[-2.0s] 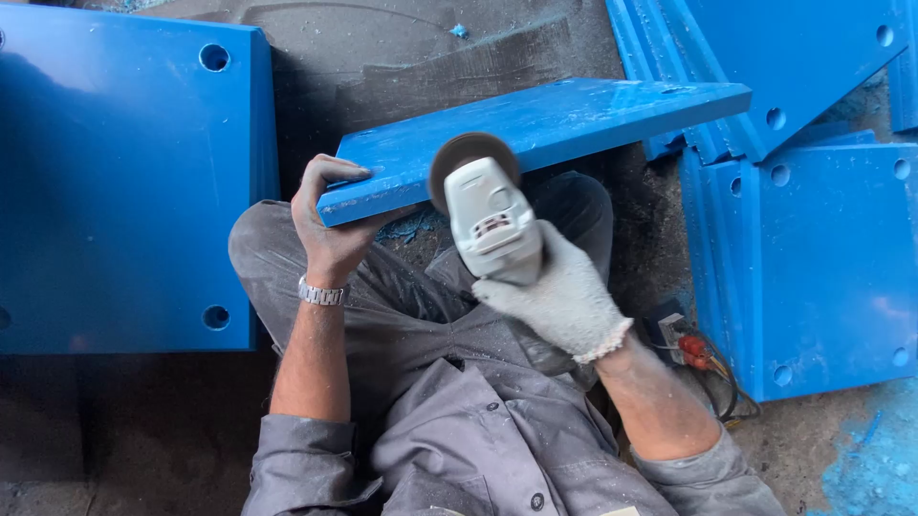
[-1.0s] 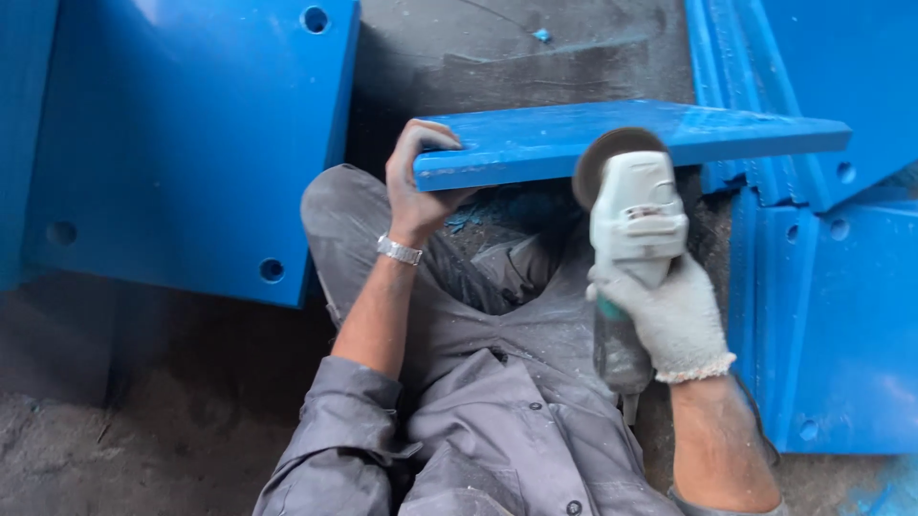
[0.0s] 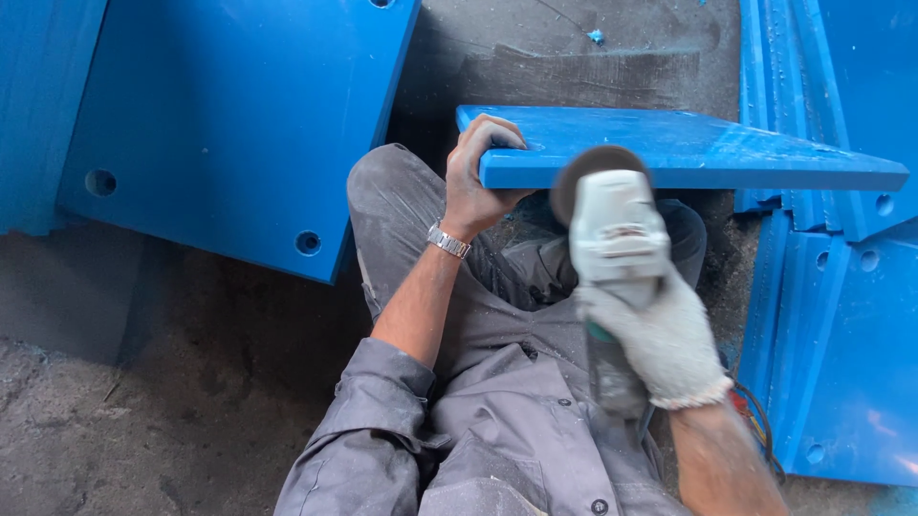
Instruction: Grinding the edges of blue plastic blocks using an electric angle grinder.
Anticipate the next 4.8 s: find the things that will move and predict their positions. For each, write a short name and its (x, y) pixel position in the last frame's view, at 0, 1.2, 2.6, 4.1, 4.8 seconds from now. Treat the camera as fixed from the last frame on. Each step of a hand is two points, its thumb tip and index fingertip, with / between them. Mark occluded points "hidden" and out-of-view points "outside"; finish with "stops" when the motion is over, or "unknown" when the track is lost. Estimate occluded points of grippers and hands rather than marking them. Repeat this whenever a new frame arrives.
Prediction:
electric angle grinder: (617, 265) (849, 311) (828, 356) (806, 340) (781, 333)
blue plastic block with corner holes: (667, 146) (693, 172) (698, 120) (744, 109) (698, 137)
left hand: (544, 184)/(518, 149) (548, 193)/(533, 168) (880, 127)/(908, 106) (614, 142)/(590, 87) (586, 193)/(568, 150)
right hand: (583, 302)/(603, 265) (845, 318)/(815, 289) (851, 357)/(811, 333) (819, 352)/(790, 309) (779, 380)/(756, 293)

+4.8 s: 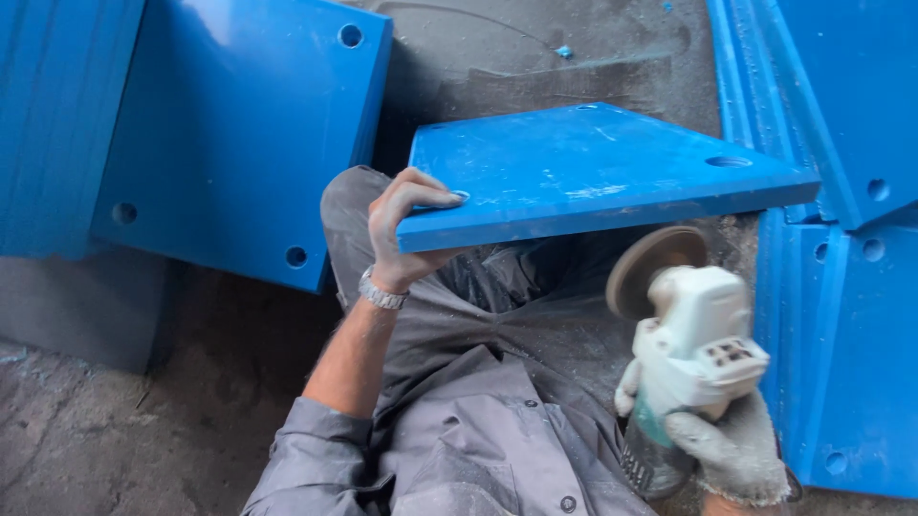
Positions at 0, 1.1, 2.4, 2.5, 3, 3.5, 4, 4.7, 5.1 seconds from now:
electric angle grinder: (681, 373) (874, 333) (738, 290) (730, 287) (740, 282) (724, 279) (707, 275) stops
blue plastic block with corner holes: (581, 172) (571, 180) (514, 195) (514, 195) (538, 204) (570, 223) (518, 203) (221, 176) (211, 155)
left hand: (481, 237)/(452, 199) (503, 235)/(475, 207) (476, 239)/(437, 217) (471, 236)/(438, 220) (511, 235)/(469, 220) (399, 309)/(440, 268) (348, 405)/(370, 306) (227, 328)/(238, 318) (225, 309)/(238, 300)
right hand: (670, 429)/(664, 327) (876, 341)/(837, 302) (703, 312)/(751, 294) (703, 315)/(743, 290) (722, 296)/(736, 289) (743, 223)/(713, 220) (730, 275)/(695, 255) (315, 317)/(311, 296) (349, 201)/(348, 178)

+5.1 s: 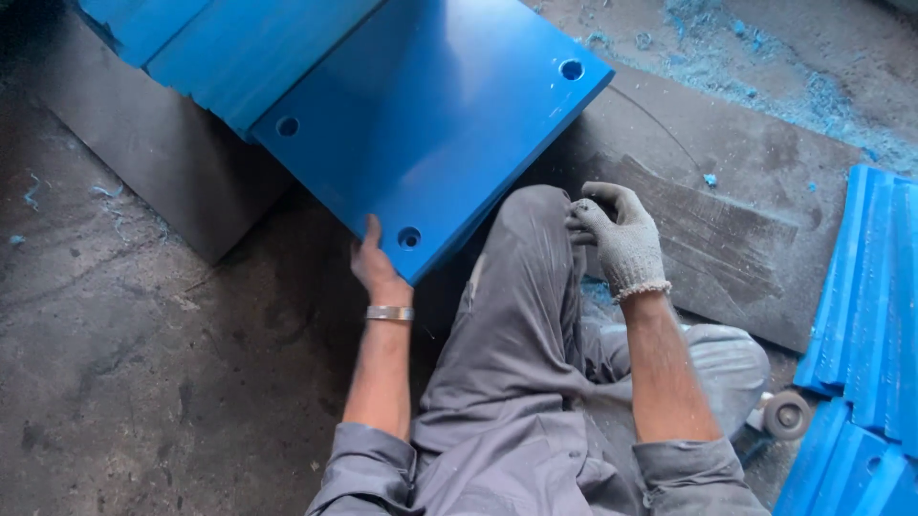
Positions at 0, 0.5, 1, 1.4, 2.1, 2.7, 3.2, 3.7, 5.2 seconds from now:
electric angle grinder: (763, 430) (763, 430) (763, 430) (763, 430) (763, 430) (763, 430) (763, 430) (763, 430) (732, 487)
blue plastic block with corner holes: (427, 100) (416, 119) (416, 96) stops
blue plastic block with corner holes: outside outside outside outside outside (901, 412) (774, 296) (791, 284) (856, 361)
left hand: (375, 220)/(375, 219) (385, 221)/(349, 230) (522, 232)/(513, 205) (772, 374)/(771, 361) (914, 351)/(877, 344) (750, 309)/(740, 292) (636, 242)/(617, 231) (693, 215)/(659, 164) (697, 290)/(689, 242)
right hand: (582, 206)/(584, 189) (497, 186)/(513, 200) (764, 329)/(786, 326) (886, 472)/outside outside outside (861, 444)/(866, 408) (901, 438)/(904, 404) (695, 473)/(733, 512)

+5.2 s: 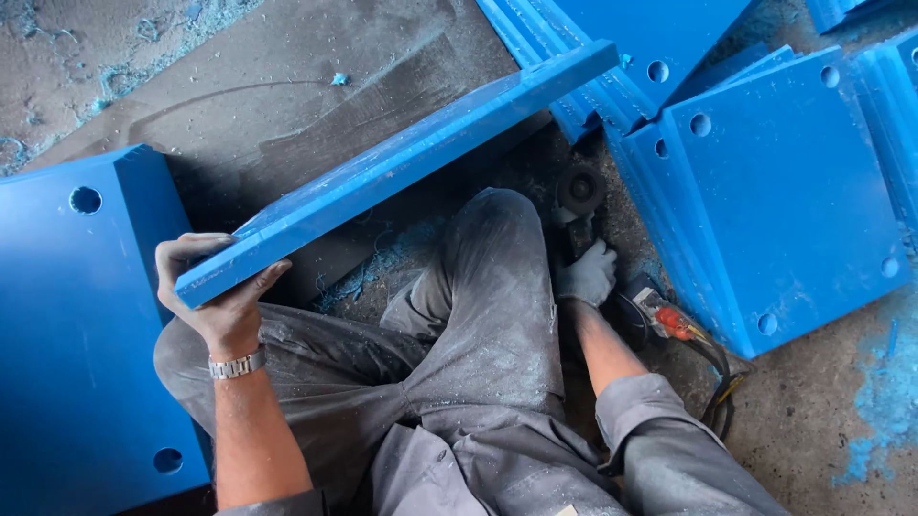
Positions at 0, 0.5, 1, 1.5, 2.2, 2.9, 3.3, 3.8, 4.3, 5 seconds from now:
electric angle grinder: (581, 229) (598, 251) (638, 235) (646, 191) (510, 236) (465, 257) (517, 235) (331, 321) (297, 342) (307, 377)
blue plastic block with corner holes: (409, 169) (390, 168) (398, 178) (402, 180) (391, 180) (383, 180) (363, 188) (349, 194) stops
left hand: (286, 262)/(224, 249) (279, 256)/(212, 243) (291, 268)/(227, 252) (292, 271)/(232, 257) (293, 277)/(232, 261) (281, 263)/(232, 252) (269, 267)/(223, 256) (273, 272)/(229, 263) (271, 269)/(228, 258) (262, 278)/(237, 266)
right hand: (555, 254)/(598, 243) (605, 283)/(581, 260) (633, 280)/(611, 224) (624, 217)/(627, 180) (501, 286)/(523, 222) (452, 306)/(476, 240) (480, 276)/(502, 226) (323, 383)/(340, 308) (294, 410)/(315, 329) (296, 442)/(326, 360)

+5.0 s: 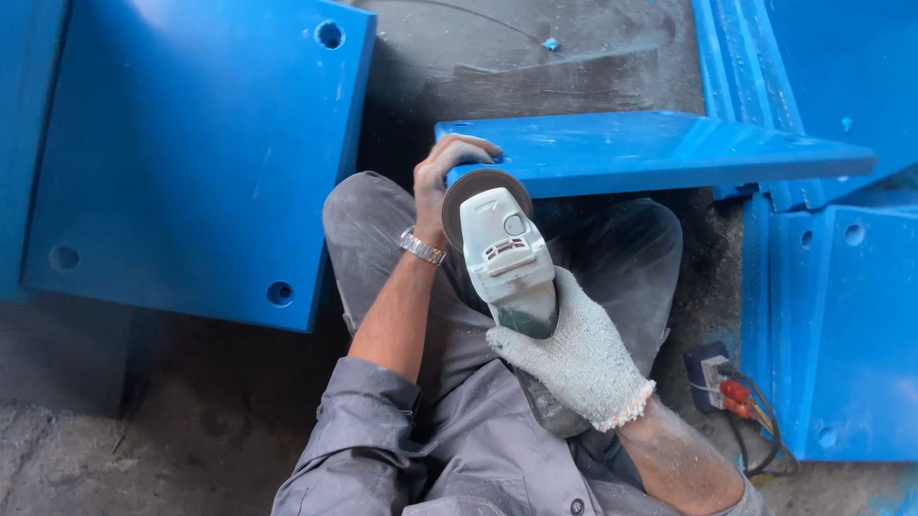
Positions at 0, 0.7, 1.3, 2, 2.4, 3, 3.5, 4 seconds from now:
electric angle grinder: (516, 287) (915, 271) (838, 306) (806, 345) (831, 338) (912, 333) outside outside
blue plastic block with corner holes: (638, 151) (650, 164) (702, 119) (672, 50) (813, 56) (691, 152) stops
left hand: (506, 184)/(490, 163) (516, 197)/(498, 172) (720, 124)/(762, 89) (852, 29)/(840, 22) (693, 49)/outside (568, 164)/(544, 121) (591, 164)/(561, 132) (582, 173)/(556, 139)
right hand: (495, 336)/(532, 281) (900, 272)/(882, 257) (834, 310)/(824, 290) (804, 347)/(788, 332) (825, 343)/(813, 320) (881, 351)/(904, 303) (897, 332)/outside (909, 287)/outside

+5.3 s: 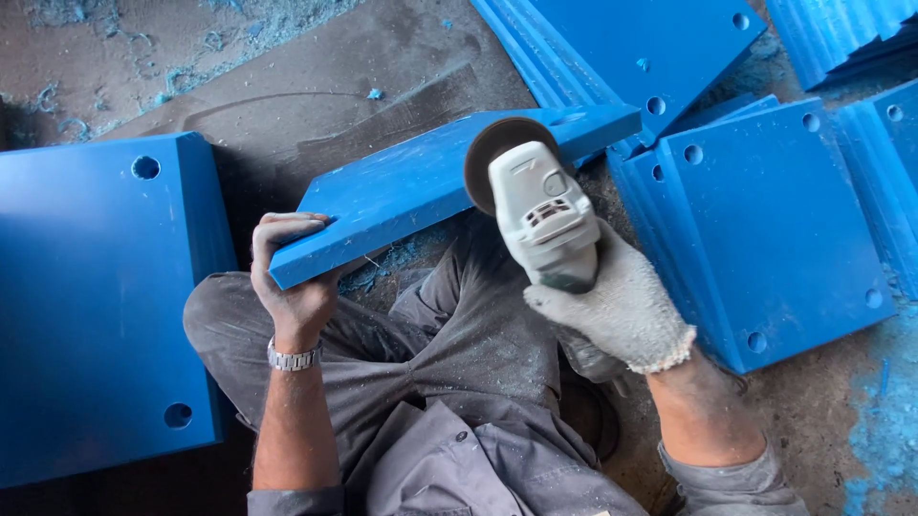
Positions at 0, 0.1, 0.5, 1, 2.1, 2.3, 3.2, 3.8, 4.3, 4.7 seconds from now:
electric angle grinder: (555, 241) (600, 230) (714, 205) (504, 273) (574, 258) (564, 264) (397, 322) (463, 346) (409, 377) (636, 277)
left hand: (353, 245)/(312, 226) (352, 246)/(311, 226) (345, 243)/(308, 227) (344, 247)/(310, 229) (354, 252)/(313, 234) (358, 254)/(316, 234) (355, 254)/(318, 230) (356, 257)/(326, 238) (374, 271)/(340, 240) (369, 272)/(348, 246)
right hand: (537, 292)/(567, 219) (568, 279)/(593, 219) (688, 224)/(696, 186) (481, 327)/(517, 253) (539, 297)/(561, 247) (534, 303)/(557, 250) (384, 385)/(417, 293) (434, 404)/(463, 327) (403, 441)/(420, 353) (620, 294)/(618, 254)

